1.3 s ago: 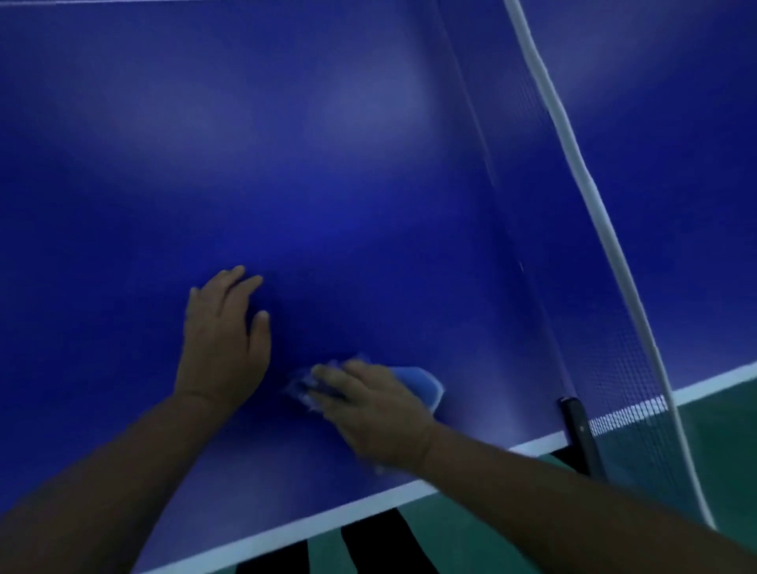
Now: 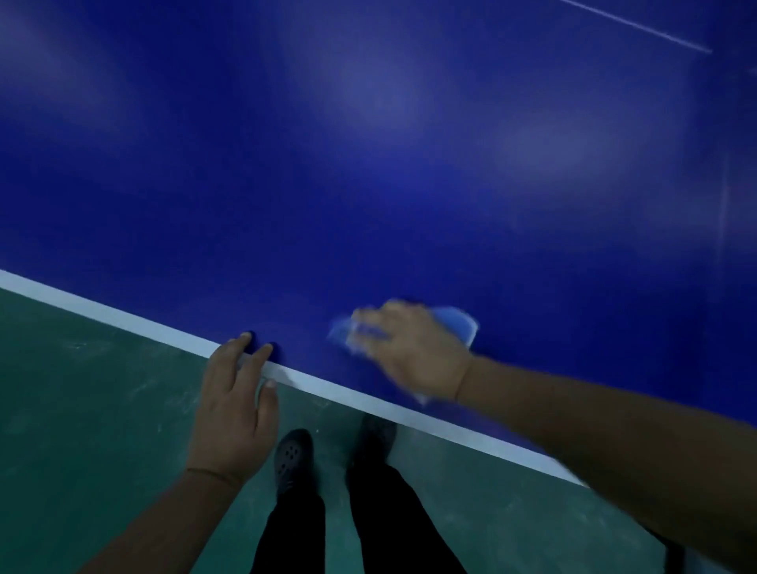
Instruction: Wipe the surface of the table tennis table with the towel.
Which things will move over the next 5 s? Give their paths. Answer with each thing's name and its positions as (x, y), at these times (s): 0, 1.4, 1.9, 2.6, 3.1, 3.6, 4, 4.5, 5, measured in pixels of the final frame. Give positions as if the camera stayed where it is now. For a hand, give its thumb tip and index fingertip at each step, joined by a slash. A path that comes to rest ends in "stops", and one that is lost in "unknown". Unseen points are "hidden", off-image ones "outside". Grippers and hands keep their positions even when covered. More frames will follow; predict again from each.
blue towel: (414, 337) (611, 443) (597, 432) (484, 257) (636, 287) (654, 421) (618, 509) (633, 503) outside
left hand: (269, 379)/(265, 353) (405, 406)/(407, 377) (424, 400)/(418, 373) (407, 327)/(404, 301) (510, 317)/(511, 298) (509, 321)/(506, 302) (509, 319)/(508, 302) (495, 323)/(507, 308) (548, 481)/(564, 462)
right hand: (377, 352)/(357, 338) (596, 421)/(607, 400) (575, 402)/(584, 376) (464, 236)/(471, 212) (648, 257)/(671, 248) (677, 396)/(690, 397) (622, 514)/(635, 507) (643, 493)/(649, 494) outside

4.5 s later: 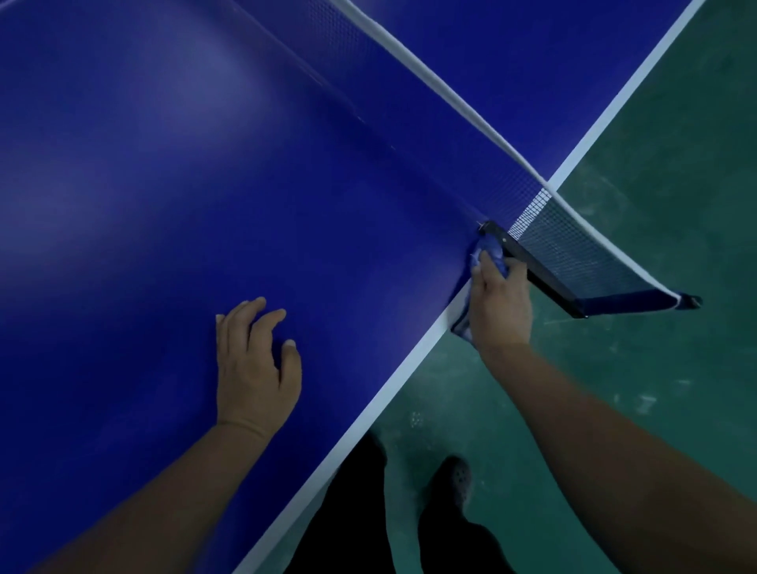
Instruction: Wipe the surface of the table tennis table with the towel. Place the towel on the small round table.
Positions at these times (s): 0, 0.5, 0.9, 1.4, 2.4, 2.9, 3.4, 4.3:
blue towel: (484, 282) (569, 395) (735, 423) outside outside outside outside outside
left hand: (284, 342)/(279, 317) (428, 371)/(423, 342) (642, 394)/(637, 361) outside outside outside outside outside
right hand: (479, 273)/(484, 263) (556, 371)/(554, 356) (720, 403)/(728, 368) outside outside outside outside outside

